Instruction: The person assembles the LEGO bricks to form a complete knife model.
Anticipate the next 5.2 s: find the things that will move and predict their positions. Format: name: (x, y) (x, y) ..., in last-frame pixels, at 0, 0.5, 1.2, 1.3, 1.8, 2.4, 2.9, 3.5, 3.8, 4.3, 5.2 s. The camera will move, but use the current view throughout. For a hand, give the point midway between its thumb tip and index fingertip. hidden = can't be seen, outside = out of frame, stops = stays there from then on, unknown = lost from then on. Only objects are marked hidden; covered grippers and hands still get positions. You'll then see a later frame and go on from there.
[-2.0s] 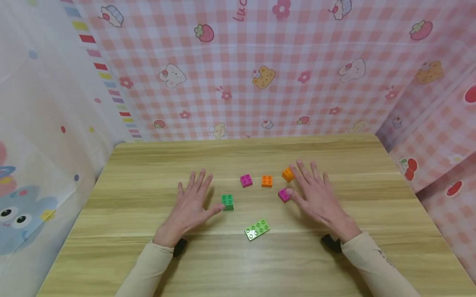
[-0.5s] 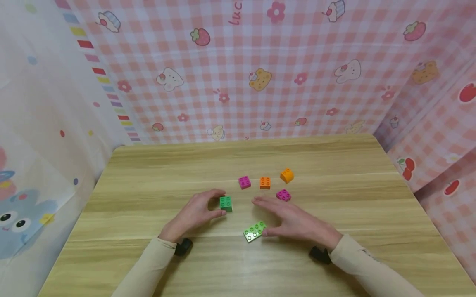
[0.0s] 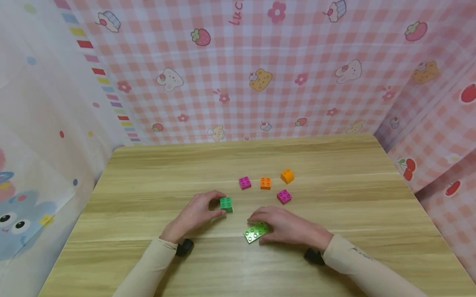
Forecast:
dark green square brick: (226, 205) (227, 205) (237, 208) (239, 209) (245, 213) (249, 217) (249, 218) (247, 222) stops
long lime green plate: (256, 232) (256, 231) (266, 212) (267, 210) (267, 207) (265, 205) (259, 208) (251, 212) stops
left hand: (226, 202) (227, 203) (237, 206) (238, 207) (244, 211) (247, 215) (244, 211) (238, 208) (239, 209) (242, 211) (242, 213)
right hand: (251, 228) (255, 228) (263, 210) (264, 209) (264, 206) (263, 205) (256, 207) (249, 211) stops

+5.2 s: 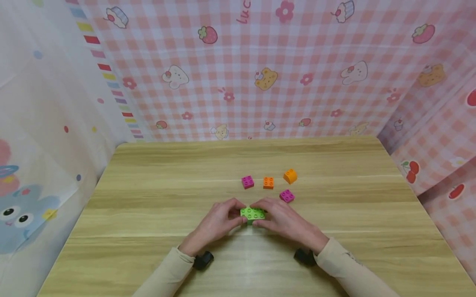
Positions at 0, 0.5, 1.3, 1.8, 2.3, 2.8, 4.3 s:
magenta square brick: (286, 196) (286, 196) (286, 196) (286, 196) (287, 198) (285, 198) (272, 202)
right hand: (250, 211) (265, 200) (279, 193) (281, 194) (283, 195) (281, 196) (268, 200)

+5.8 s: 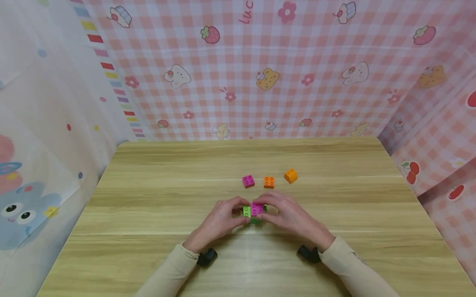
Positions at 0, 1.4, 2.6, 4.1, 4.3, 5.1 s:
magenta square brick: (248, 181) (248, 181) (248, 181) (257, 183) (258, 186) (258, 197)
right hand: (253, 207) (252, 206) (247, 179) (255, 182) (255, 184) (256, 194)

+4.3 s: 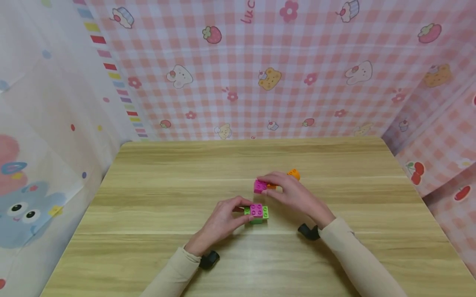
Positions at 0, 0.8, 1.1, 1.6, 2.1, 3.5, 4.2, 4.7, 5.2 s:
magenta square brick: (260, 186) (260, 197) (259, 202) (257, 206) stops
right hand: (257, 185) (258, 194) (257, 200) (256, 206) (254, 207) (263, 195) (264, 181) stops

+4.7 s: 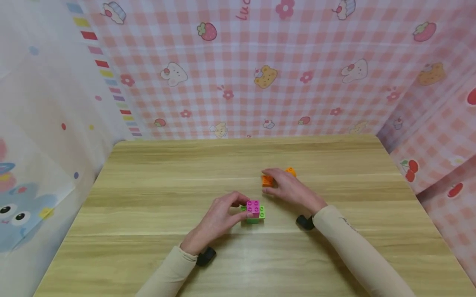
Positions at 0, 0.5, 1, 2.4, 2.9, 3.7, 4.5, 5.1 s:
orange square brick: (267, 181) (267, 182) (267, 182) (261, 193) (256, 198) (253, 204) stops
right hand: (260, 179) (263, 180) (264, 179) (259, 191) (255, 196) (252, 204) (251, 206) (268, 189)

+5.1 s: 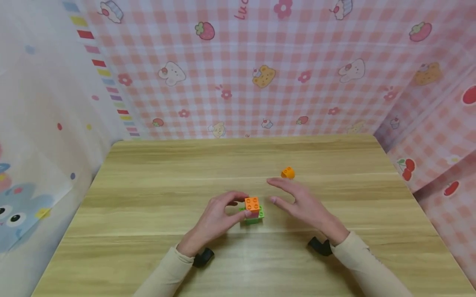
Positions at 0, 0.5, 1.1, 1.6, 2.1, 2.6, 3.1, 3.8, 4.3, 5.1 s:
yellow-orange curved brick: (288, 173) (288, 173) (287, 174) (288, 172) (287, 173) (285, 174) (284, 174) (281, 176) (276, 179) (268, 186)
right hand: (266, 188) (282, 168) (284, 165) (282, 167) (283, 169) (282, 170) (282, 170) (279, 173) (274, 176) (265, 183)

